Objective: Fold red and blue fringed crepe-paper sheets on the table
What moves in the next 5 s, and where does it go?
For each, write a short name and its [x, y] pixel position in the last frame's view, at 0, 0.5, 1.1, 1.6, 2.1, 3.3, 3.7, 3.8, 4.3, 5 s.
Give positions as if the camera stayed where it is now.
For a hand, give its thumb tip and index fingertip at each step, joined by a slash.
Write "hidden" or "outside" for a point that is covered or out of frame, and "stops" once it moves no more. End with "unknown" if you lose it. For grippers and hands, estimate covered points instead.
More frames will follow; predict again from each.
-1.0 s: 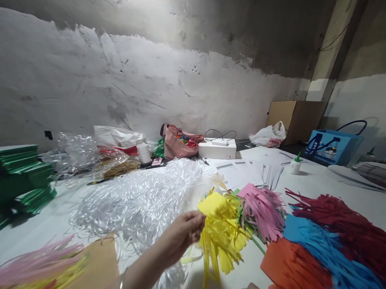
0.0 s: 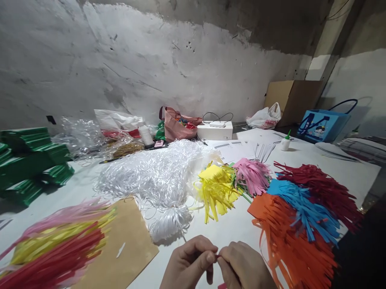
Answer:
red fringed crepe-paper sheet: [217, 258] [221, 264] [223, 263] [221, 270] [220, 271] [153, 287] outside outside hidden hidden
right hand: [224, 256]/[221, 268] [226, 268]/[225, 279] [228, 266]/[227, 278] [224, 272]/[226, 282] [222, 273]/[218, 278] unknown

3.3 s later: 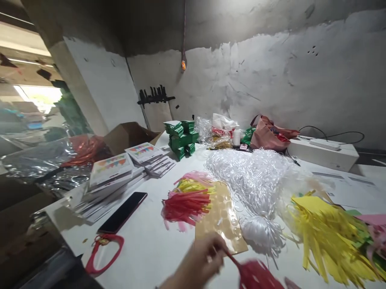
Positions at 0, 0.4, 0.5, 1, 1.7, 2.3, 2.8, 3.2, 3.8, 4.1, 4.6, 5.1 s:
red fringed crepe-paper sheet: [253, 273] [187, 201] stops
left hand: [223, 253]/[221, 253] [162, 182]/[160, 185] [169, 185]/[166, 185] outside unknown

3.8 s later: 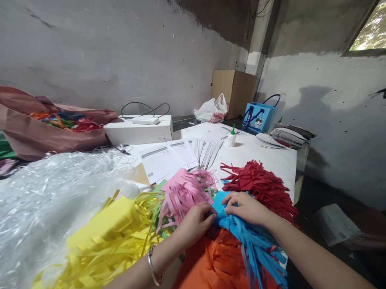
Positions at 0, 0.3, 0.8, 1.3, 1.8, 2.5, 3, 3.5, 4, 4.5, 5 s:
blue fringed crepe-paper sheet: [223, 210] [223, 210] [223, 210] [220, 212] [221, 210] [221, 211] [235, 180] [281, 138] [249, 241] outside hidden
left hand: [216, 215]/[218, 220] [216, 215]/[217, 221] [216, 215]/[218, 220] [213, 210]/[216, 213] [209, 213]/[210, 210] [206, 216]/[209, 216] [208, 222]/[212, 220] [213, 208]/[209, 209] [261, 270]/[251, 190] unknown
right hand: [226, 210]/[227, 217] [225, 208]/[229, 219] [226, 208]/[227, 215] [218, 212]/[212, 204] [220, 200]/[216, 199] [213, 199]/[214, 197] [232, 158]/[236, 155] [299, 122]/[300, 123] unknown

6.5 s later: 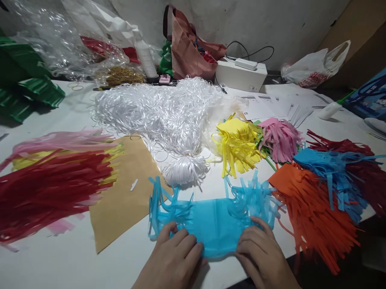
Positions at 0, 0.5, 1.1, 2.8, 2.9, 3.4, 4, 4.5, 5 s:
left hand: [204, 250]/[201, 258] [202, 241]/[201, 258] [199, 246]/[202, 252] [146, 244]/[148, 220] [188, 238]/[194, 215] [199, 202]/[195, 211] [196, 201]/[199, 203] [208, 222]/[209, 224] [196, 205]/[191, 215]
right hand: [242, 246]/[239, 258] [239, 246]/[241, 254] [242, 238]/[254, 205] [229, 213]/[227, 223] [229, 217]/[226, 225] [228, 202]/[228, 214] [224, 221]/[217, 223] [226, 221]/[215, 215] [235, 202]/[232, 211]

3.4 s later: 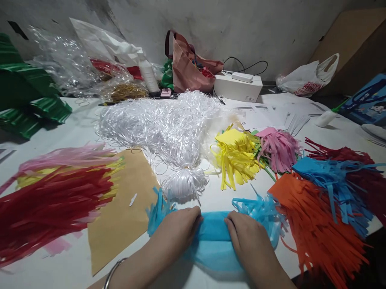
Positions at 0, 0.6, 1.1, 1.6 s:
left hand: [199, 216]/[195, 227] [195, 216]/[199, 218] [208, 238]/[209, 241] [196, 220]/[191, 231]
right hand: [228, 217]/[229, 229] [223, 238]/[217, 239] [226, 239]/[215, 232] [235, 216]/[232, 225]

